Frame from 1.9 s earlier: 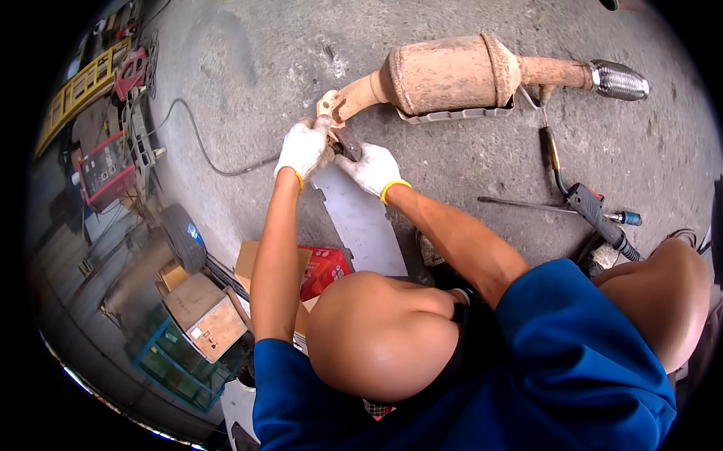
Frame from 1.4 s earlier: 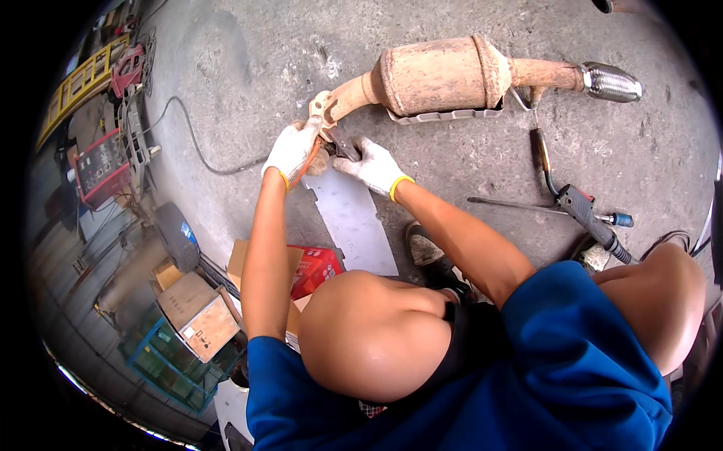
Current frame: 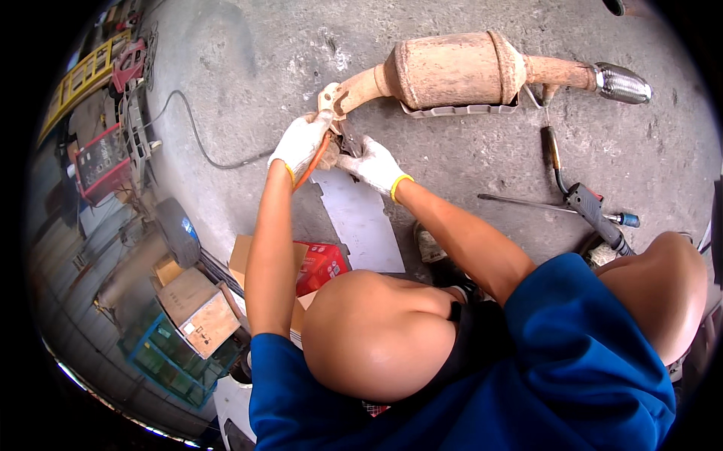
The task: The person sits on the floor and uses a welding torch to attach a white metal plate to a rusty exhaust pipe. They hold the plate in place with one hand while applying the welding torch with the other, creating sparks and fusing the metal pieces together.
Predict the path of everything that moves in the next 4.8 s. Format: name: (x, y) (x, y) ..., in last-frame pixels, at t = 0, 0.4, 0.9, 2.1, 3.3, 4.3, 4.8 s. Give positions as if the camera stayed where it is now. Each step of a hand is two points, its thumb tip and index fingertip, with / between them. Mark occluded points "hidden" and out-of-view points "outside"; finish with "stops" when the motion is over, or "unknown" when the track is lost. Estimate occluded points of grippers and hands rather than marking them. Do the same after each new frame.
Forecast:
white notched sheet: (359, 220) (359, 220) (359, 220) (359, 220) (344, 264) (422, 58) (434, 77)
black welding torch with copper nozzle: (580, 200) (580, 200) (580, 200) (585, 212) (647, 178) (642, 224) (639, 216)
metal ground clamp with orange cable: (347, 140) (349, 146) (352, 146) (360, 156) stops
left hand: (329, 112)/(330, 124) (311, 114)/(314, 120) (305, 133)/(299, 127) (519, 210)/(517, 202) (373, 322)/(348, 329) (337, 98)/(320, 66) (372, 90)/(355, 75)
right hand: (338, 160)/(350, 150) (342, 166)/(354, 156) (351, 170)/(371, 150) (593, 243)/(599, 197) (636, 199)/(644, 166) (628, 229)/(642, 203) (625, 223)/(635, 199)

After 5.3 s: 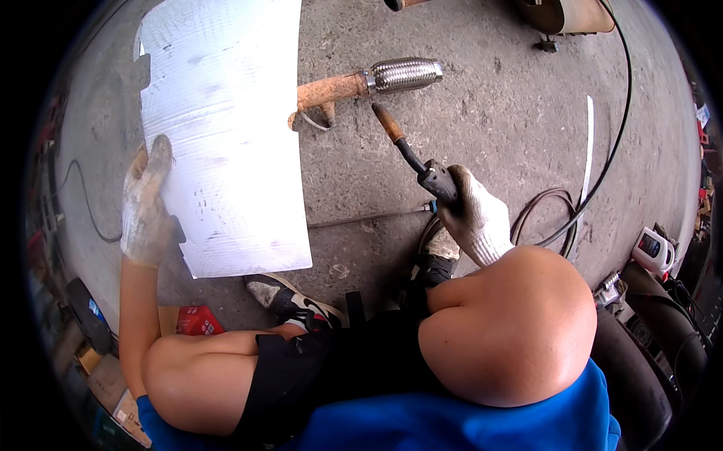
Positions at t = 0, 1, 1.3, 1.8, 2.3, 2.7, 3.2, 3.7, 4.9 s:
white notched sheet: (224, 130) (262, 134) (277, 125) (316, 143) (236, 114) (267, 41) (244, 60) (245, 83) (286, 103)
black welding torch with copper nozzle: (437, 182) (427, 164) (428, 161) (428, 160) (432, 176) (455, 196) (410, 220) (404, 160) (419, 145)
left hand: (164, 154)/(157, 141) (197, 135)/(210, 134) (214, 122)/(225, 121) (257, 134)/(269, 135) (184, 166)/(180, 116) (209, 15)/(219, 24) (197, 45)/(209, 39) (194, 86)/(204, 85) (241, 101)/(250, 100)
right hand: (444, 203)/(451, 172) (437, 189)/(444, 155) (437, 185)/(445, 153) (436, 183)/(444, 150) (435, 193)/(446, 160) (451, 219)/(471, 191) (400, 241)/(421, 212) (397, 181)/(416, 160) (407, 170)/(423, 165)

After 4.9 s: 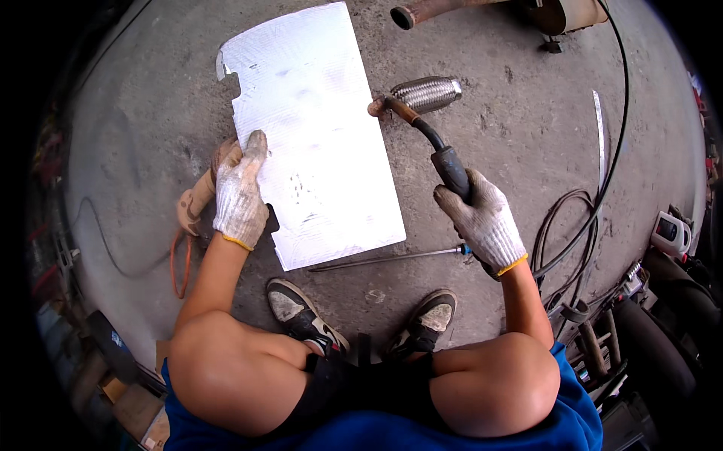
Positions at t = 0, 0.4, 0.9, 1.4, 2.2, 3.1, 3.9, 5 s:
white notched sheet: (313, 135) (352, 144) (348, 144) (347, 144) (298, 131) (315, 136) (331, 141) (313, 136)
left hand: (264, 136)/(271, 133) (301, 135)/(313, 134) (299, 135)/(311, 133) (299, 135)/(310, 135) (242, 127)/(246, 125) (263, 133)/(272, 132) (278, 136)/(288, 133) (262, 134)/(268, 134)

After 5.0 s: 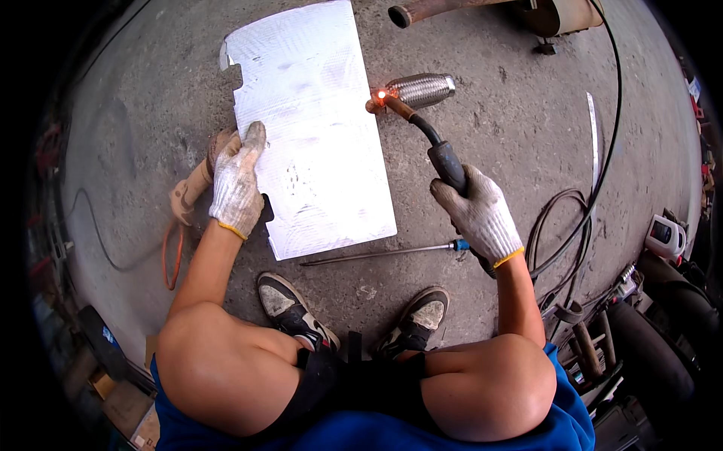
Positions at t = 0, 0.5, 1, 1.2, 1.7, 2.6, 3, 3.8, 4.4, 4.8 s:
white notched sheet: (311, 127) (333, 130) (342, 134) (339, 133) (302, 120) (309, 123) (322, 131) (330, 134) (311, 125) (307, 125)
left hand: (260, 124)/(266, 125) (280, 126)/(289, 124) (293, 130)/(301, 128) (287, 129)/(296, 126) (250, 120)/(253, 119) (259, 122)/(266, 124) (273, 127)/(280, 126) (282, 130)/(291, 129) (260, 126)/(266, 125) (259, 122)/(264, 125)

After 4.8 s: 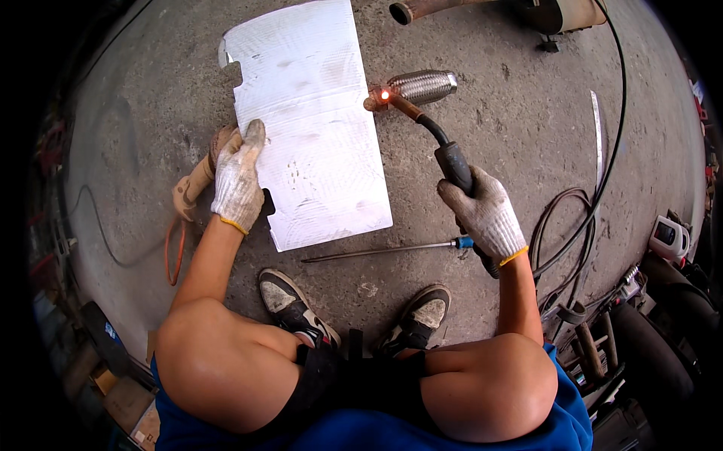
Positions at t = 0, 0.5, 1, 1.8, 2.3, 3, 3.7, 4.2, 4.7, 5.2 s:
white notched sheet: (308, 122) (318, 126) (326, 128) (312, 122) (307, 122) (346, 135) (312, 122) (309, 122) (336, 135) (341, 139)
left hand: (260, 119)/(265, 122) (270, 124)/(274, 127) (278, 127)/(285, 128) (263, 121)/(271, 121) (260, 121)/(267, 122) (298, 133)/(304, 136) (262, 127)/(272, 123) (260, 126)/(267, 123) (287, 135)/(296, 133) (293, 139)/(298, 137)

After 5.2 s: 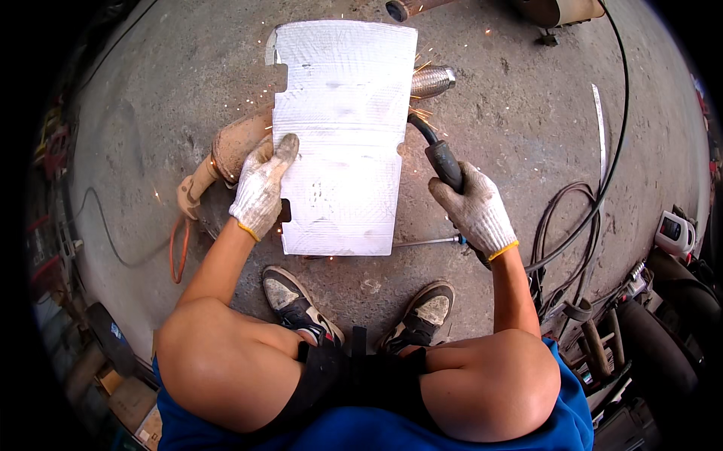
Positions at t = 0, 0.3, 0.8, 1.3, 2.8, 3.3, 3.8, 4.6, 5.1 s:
white notched sheet: (341, 136) (332, 133) (309, 127) (311, 130) (312, 131) (318, 132) (338, 140) (316, 132) (317, 133)
black welding torch with copper nozzle: (443, 162) (445, 164) (447, 170) (443, 167) (442, 178) (438, 171) (439, 169) (446, 178) (440, 173)
left hand: (294, 137)/(300, 136) (286, 134)/(294, 130) (267, 133)/(269, 131) (266, 134)/(270, 132) (267, 137)/(272, 133) (272, 137)/(278, 134) (294, 142)/(301, 140) (274, 138)/(279, 132) (273, 139)/(277, 137)

